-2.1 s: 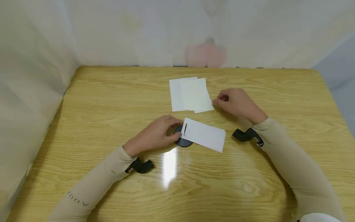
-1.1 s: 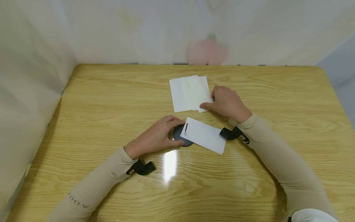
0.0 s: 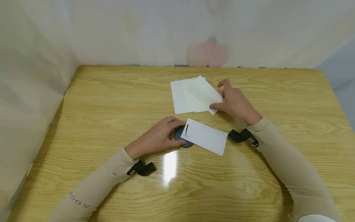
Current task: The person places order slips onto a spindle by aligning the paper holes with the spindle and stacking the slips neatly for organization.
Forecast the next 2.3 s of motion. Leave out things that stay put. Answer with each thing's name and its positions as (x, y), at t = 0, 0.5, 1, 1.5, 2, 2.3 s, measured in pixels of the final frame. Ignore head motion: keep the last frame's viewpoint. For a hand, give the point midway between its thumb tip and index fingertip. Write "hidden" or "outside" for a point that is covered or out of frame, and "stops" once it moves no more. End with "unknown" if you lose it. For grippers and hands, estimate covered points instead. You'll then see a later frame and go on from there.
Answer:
white paper order slip: (206, 94) (212, 91) (215, 94) (213, 102) (212, 111) (212, 114)
left hand: (185, 134) (185, 133) (183, 132) (179, 121) (181, 110) (182, 113)
right hand: (214, 97) (217, 100) (224, 102) (224, 106) (225, 113) (226, 115)

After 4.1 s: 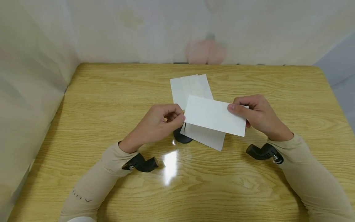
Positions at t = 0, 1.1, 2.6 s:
right hand: (232, 113) (232, 116) (233, 121)

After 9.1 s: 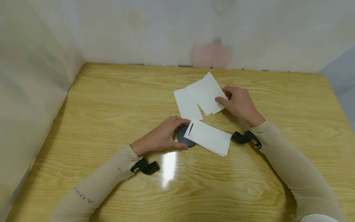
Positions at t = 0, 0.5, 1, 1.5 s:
white paper order slip: (212, 92) (213, 99) (218, 110) (220, 116)
left hand: (188, 136) (188, 136) (187, 129) (185, 112)
right hand: (219, 96) (221, 98) (226, 107) (227, 112)

